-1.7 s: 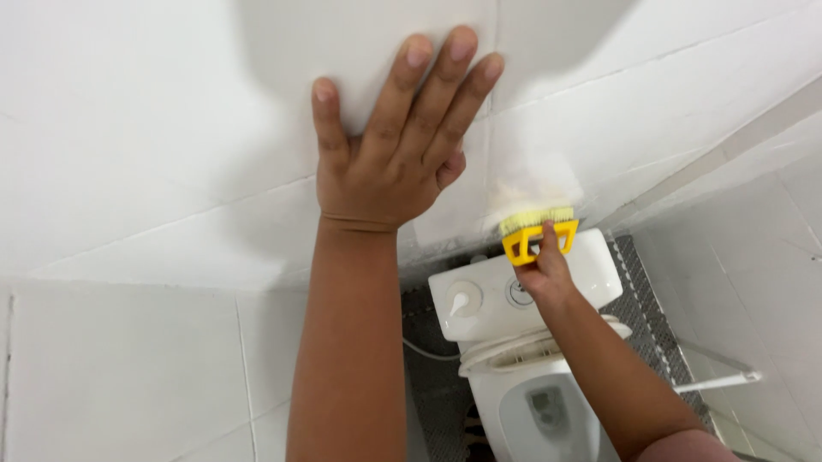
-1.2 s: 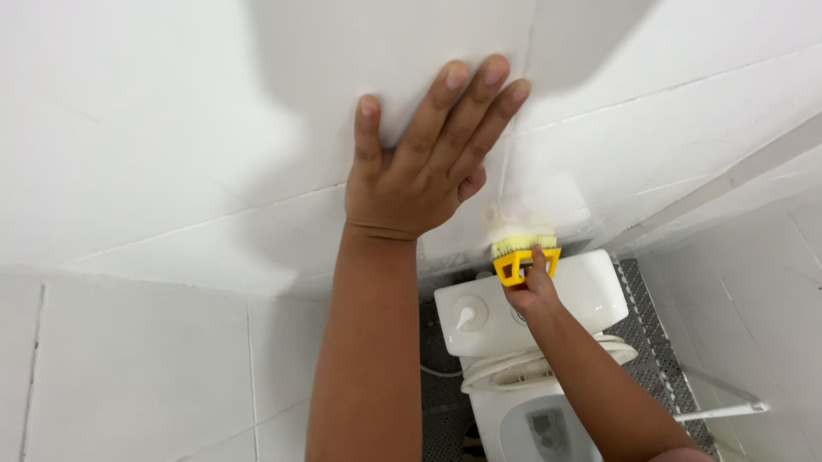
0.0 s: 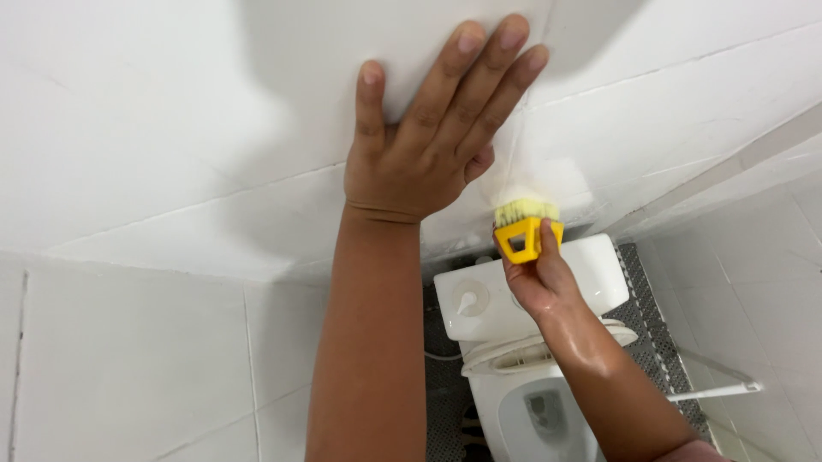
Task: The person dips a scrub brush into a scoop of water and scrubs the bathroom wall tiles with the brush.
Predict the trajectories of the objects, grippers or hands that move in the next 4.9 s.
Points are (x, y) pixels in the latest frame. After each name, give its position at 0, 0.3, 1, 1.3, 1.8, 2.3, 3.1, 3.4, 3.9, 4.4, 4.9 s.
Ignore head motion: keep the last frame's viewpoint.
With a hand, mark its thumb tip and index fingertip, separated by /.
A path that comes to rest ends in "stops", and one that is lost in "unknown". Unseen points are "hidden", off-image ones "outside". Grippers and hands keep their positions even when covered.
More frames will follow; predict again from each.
yellow scrub brush: (527, 228) (527, 243) (595, 207) (556, 233) (537, 226) (534, 224) (589, 170) (572, 184) (607, 171) (665, 157) (659, 163)
left hand: (442, 125)/(513, 67) (445, 127)/(519, 74) (444, 125)/(515, 72) (453, 130)/(518, 77) (453, 129)/(521, 78) (457, 130)/(522, 70) (466, 126)/(531, 69) (478, 127)/(543, 66) (492, 134)/(552, 79) (491, 127)/(551, 73) (505, 130)/(559, 63)
right hand: (550, 227)/(526, 221) (544, 233)/(523, 230) (600, 213)/(593, 209) (526, 244)/(574, 224) (538, 270)/(530, 228) (534, 262)/(542, 231) (579, 231)/(608, 197) (568, 228)/(592, 199) (600, 212)/(625, 181) (666, 186)/(700, 159) (647, 185)/(685, 167)

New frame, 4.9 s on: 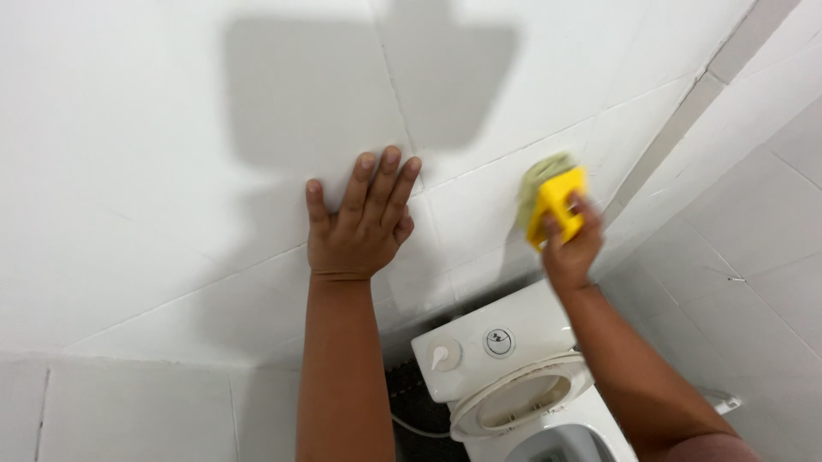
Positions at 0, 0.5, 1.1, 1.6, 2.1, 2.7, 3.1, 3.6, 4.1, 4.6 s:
yellow scrub brush: (554, 199) (592, 185) (631, 181) (606, 212) (582, 231) (540, 269) (563, 267) (564, 262) (551, 262) (518, 282)
left hand: (397, 205)/(415, 156) (402, 209)/(421, 159) (401, 210)/(423, 161) (397, 206)/(422, 157) (393, 215)/(413, 162) (399, 220)/(419, 166) (398, 218)/(414, 164) (389, 216)/(412, 175) (374, 221)/(403, 177) (372, 225)/(400, 178)
right hand: (550, 218)/(574, 198) (563, 197)/(620, 171) (615, 176)/(661, 172) (582, 213)/(623, 210) (564, 228)/(601, 229) (539, 260)/(556, 257) (576, 254)/(564, 263) (579, 247)/(564, 250) (565, 247)/(552, 254) (533, 268)/(516, 273)

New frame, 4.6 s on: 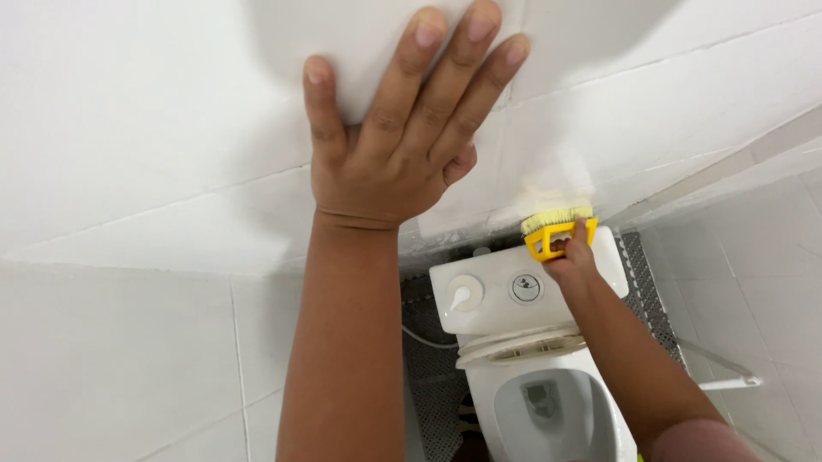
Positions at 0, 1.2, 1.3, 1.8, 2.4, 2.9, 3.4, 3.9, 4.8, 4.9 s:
yellow scrub brush: (560, 232) (597, 222) (606, 208) (578, 185) (587, 174) (605, 140) outside outside (648, 104) (611, 115)
left hand: (428, 128)/(498, 55) (417, 121)/(482, 69) (416, 121)/(480, 70) (406, 128)/(479, 71) (409, 113)/(484, 63) (447, 106)/(529, 32) (448, 102)/(576, 23) (414, 116)/(560, 77) (386, 137)/(494, 111) (384, 138)/(478, 118)
right hand: (583, 220)/(561, 221) (638, 219)/(620, 246) (619, 226)/(607, 243) (551, 221)/(567, 212) (557, 204)/(625, 194) (572, 179)/(658, 124) (740, 29)/outside (799, 31)/outside (639, 143)/(700, 103) (607, 159)/(648, 124)

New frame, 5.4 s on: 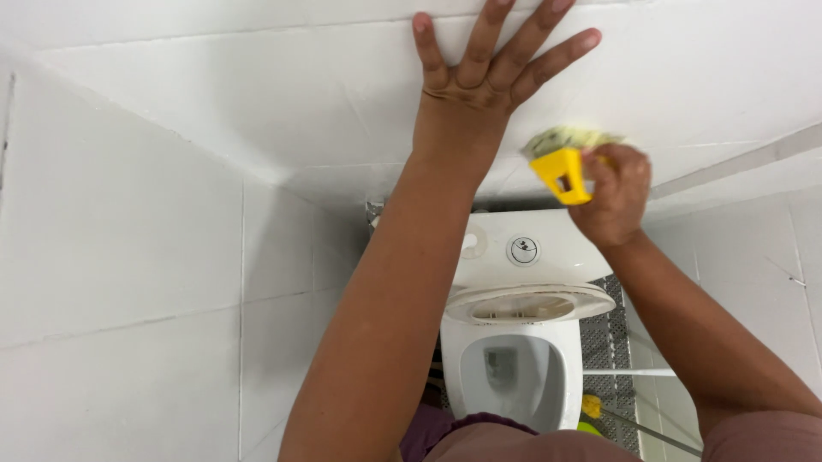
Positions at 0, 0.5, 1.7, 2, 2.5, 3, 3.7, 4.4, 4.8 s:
yellow scrub brush: (565, 164) (539, 183) (601, 181) outside outside (692, 192) (592, 193) (592, 199) (596, 200)
left hand: (449, 70)/(575, 54) (456, 72)/(571, 52) (504, 57)/(626, 50) (502, 58)/(641, 57) (498, 56)/(635, 51) (491, 68)/(619, 62) (481, 78)/(588, 70) (478, 80)/(582, 75) (474, 79)/(578, 73)
right hand: (573, 180)/(582, 158) (541, 191)/(545, 168) (596, 189)/(619, 158) outside (793, 143)/outside (695, 183)/(722, 198) (616, 190)/(606, 187) (611, 196)/(590, 191) (615, 194)/(589, 183)

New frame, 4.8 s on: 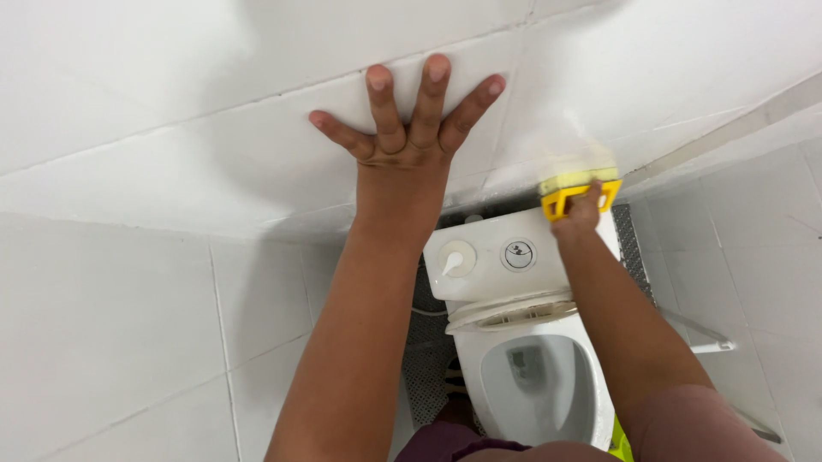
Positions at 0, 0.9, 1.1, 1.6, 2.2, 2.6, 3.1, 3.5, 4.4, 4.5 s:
yellow scrub brush: (579, 191) (499, 207) (502, 210) (501, 207) (501, 202) (513, 197) (543, 175) (703, 96) (526, 180) (542, 170)
left hand: (388, 124)/(480, 108) (399, 115)/(473, 106) (392, 120)/(473, 106) (396, 119)/(474, 105) (403, 117)/(467, 112) (402, 122)/(474, 108) (386, 116)/(494, 89) (385, 104)/(466, 32) (332, 19)/outside (334, 19)/outside
right hand: (598, 182)/(569, 174) (514, 196)/(498, 196) (513, 192)/(501, 196) (503, 193)/(498, 193) (505, 191)/(501, 192) (518, 189)/(508, 189) (554, 169)/(540, 168) (618, 138)/(760, 104) (505, 195)/(559, 171) (508, 190)/(566, 165)

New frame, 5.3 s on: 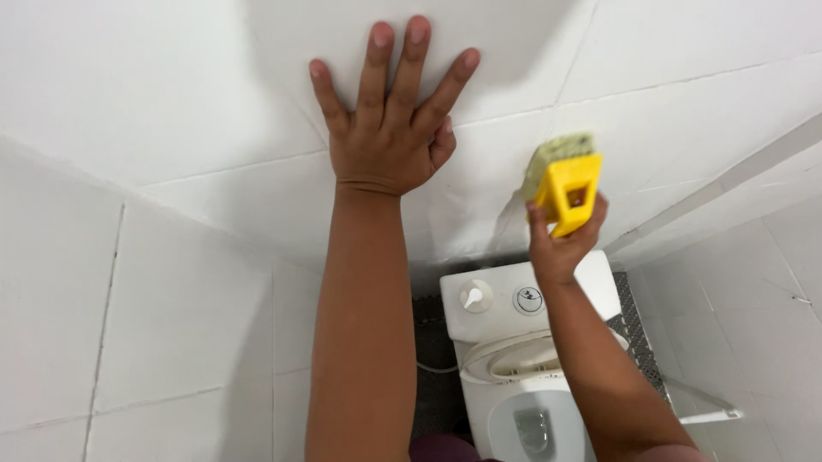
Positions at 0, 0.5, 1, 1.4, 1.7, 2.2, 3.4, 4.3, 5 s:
yellow scrub brush: (565, 184) (532, 196) (570, 180) (585, 210) (620, 224) (582, 236) (544, 249) (523, 268) (646, 216)
left hand: (412, 110)/(466, 57) (433, 116)/(471, 53) (432, 119)/(474, 65) (449, 121)/(489, 71) (499, 214)/(488, 216) (497, 302)/(457, 305) (474, 298)/(485, 268) (494, 327)/(488, 281) (558, 302)/(572, 254)
right hand: (529, 208)/(578, 188) (515, 218)/(562, 200) (539, 205)/(592, 190) (566, 218)/(614, 215) (610, 223)/(639, 229) (578, 234)/(593, 239) (545, 250)/(557, 253) (537, 254)/(523, 260) (651, 217)/(668, 222)

